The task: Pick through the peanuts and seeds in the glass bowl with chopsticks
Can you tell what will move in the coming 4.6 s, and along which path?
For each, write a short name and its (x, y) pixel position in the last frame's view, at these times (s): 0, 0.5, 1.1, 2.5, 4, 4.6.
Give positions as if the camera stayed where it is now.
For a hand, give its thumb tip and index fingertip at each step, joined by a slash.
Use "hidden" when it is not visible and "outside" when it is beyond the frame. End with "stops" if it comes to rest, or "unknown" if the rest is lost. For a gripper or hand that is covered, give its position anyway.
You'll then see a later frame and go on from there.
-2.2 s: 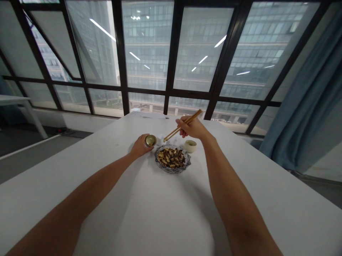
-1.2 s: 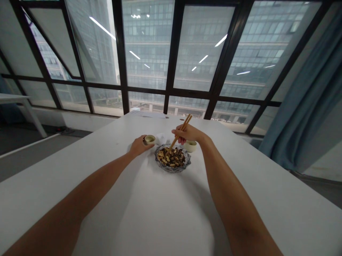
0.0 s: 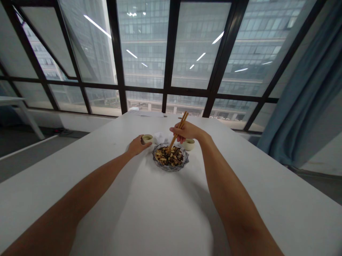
wooden chopsticks: (178, 131) (178, 132) (177, 133) (175, 135) (181, 130) (190, 126)
left hand: (151, 143)/(146, 137) (151, 143)/(146, 137) (151, 143)/(146, 137) (151, 143)/(146, 137) (150, 143)/(144, 135) (159, 139)/(155, 129)
right hand: (167, 130)/(176, 136) (167, 133)/(176, 138) (165, 133)/(175, 138) (165, 137)/(174, 140) (170, 130)/(179, 135) (179, 123)/(187, 130)

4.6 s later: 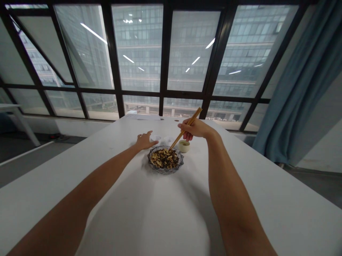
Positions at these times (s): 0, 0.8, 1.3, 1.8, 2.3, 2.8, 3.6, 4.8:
wooden chopsticks: (185, 129) (189, 126) (175, 125) (180, 128) (172, 137) (170, 138) (176, 137) (173, 136)
left hand: (157, 142)/(152, 132) (155, 145)/(158, 135) (157, 144)/(155, 133) (156, 143)/(154, 134) (148, 146)/(148, 139) (145, 148)/(143, 138) stops
right hand: (175, 126)/(183, 132) (178, 122)/(185, 129) (167, 122)/(173, 127) (169, 125)/(176, 133) (163, 135)/(171, 141) (160, 138)/(168, 142) (167, 135)/(174, 141) (163, 134)/(172, 141)

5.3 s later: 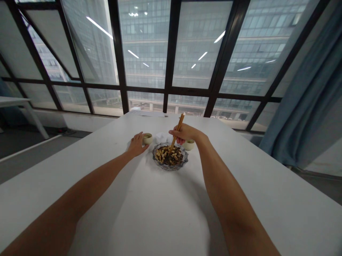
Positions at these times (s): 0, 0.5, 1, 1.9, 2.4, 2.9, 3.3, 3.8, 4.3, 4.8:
wooden chopsticks: (177, 132) (178, 132) (176, 134) (181, 128) (182, 121) (176, 128) (179, 130) (179, 131) (177, 133) (177, 133)
left hand: (148, 145)/(145, 134) (148, 145)/(146, 135) (158, 137)/(155, 130) (161, 139)/(164, 129) (162, 139)/(166, 130) (163, 139)/(163, 128) (162, 140)/(161, 134) (157, 139)/(158, 137) (154, 144)/(156, 143) (153, 145)/(155, 143)
right hand: (166, 133)/(175, 139) (168, 132)/(176, 138) (165, 133)/(175, 139) (173, 125)/(179, 131) (173, 116)/(179, 124) (170, 125)/(175, 130) (170, 126)/(176, 132) (172, 132)/(177, 137) (170, 134)/(175, 140) (169, 134)/(176, 137)

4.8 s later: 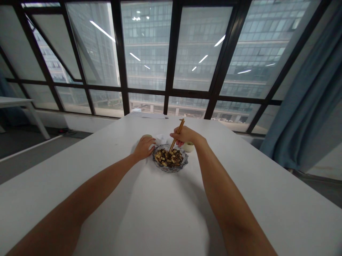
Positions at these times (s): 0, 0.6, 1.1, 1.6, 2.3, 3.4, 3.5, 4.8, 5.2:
wooden chopsticks: (177, 134) (182, 133) (181, 134) (180, 134) (184, 131) (186, 125) (187, 127) (206, 125) (207, 125)
left hand: (153, 146)/(156, 145) (153, 146)/(155, 145) (154, 146)/(156, 145) (154, 146)/(156, 145) (152, 144)/(151, 137) (149, 146)/(149, 136) (150, 147)/(147, 136) (186, 153)/(188, 142) (187, 153)/(190, 142)
right hand: (170, 136)/(176, 139) (175, 128)/(182, 136) (172, 134)/(180, 139) (171, 134)/(180, 139) (176, 129)/(181, 134) (174, 124)/(182, 130) (175, 125)/(183, 131) (199, 122)/(202, 129) (198, 123)/(202, 129)

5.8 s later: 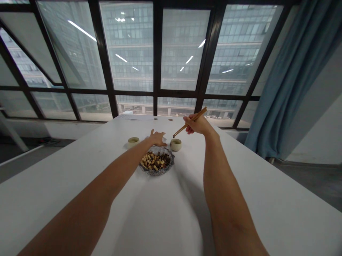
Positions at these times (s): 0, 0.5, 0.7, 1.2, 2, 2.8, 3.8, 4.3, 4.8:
wooden chopsticks: (190, 122) (182, 123) (178, 124) (177, 131) (173, 134) (187, 119) (174, 140) (172, 135) (165, 142)
left hand: (167, 146)/(167, 135) (164, 142)/(168, 127) (166, 142)/(167, 128) (166, 145)/(164, 134) (152, 142)/(151, 138) (164, 143)/(168, 130) (158, 140)/(157, 134) (145, 152)/(144, 151) (144, 155)/(143, 154)
right hand: (182, 118)/(187, 125) (174, 118)/(179, 125) (170, 122)/(175, 128) (167, 130)/(176, 135) (165, 133)/(173, 138) (178, 113)/(183, 123) (162, 137)/(173, 142) (163, 136)/(169, 139) (154, 145)/(164, 144)

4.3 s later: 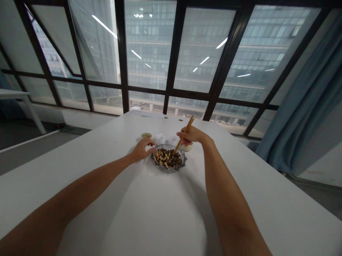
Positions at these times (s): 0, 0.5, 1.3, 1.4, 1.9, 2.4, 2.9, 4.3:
wooden chopsticks: (184, 135) (177, 141) (176, 138) (179, 136) (176, 137) (179, 133) (176, 135) (171, 135)
right hand: (175, 135)/(181, 139) (167, 142)/(176, 142) (165, 142)/(175, 142) (168, 141)/(178, 141) (168, 139)/(175, 141) (169, 134)/(177, 138) (166, 136)/(175, 140) (162, 139)/(171, 142)

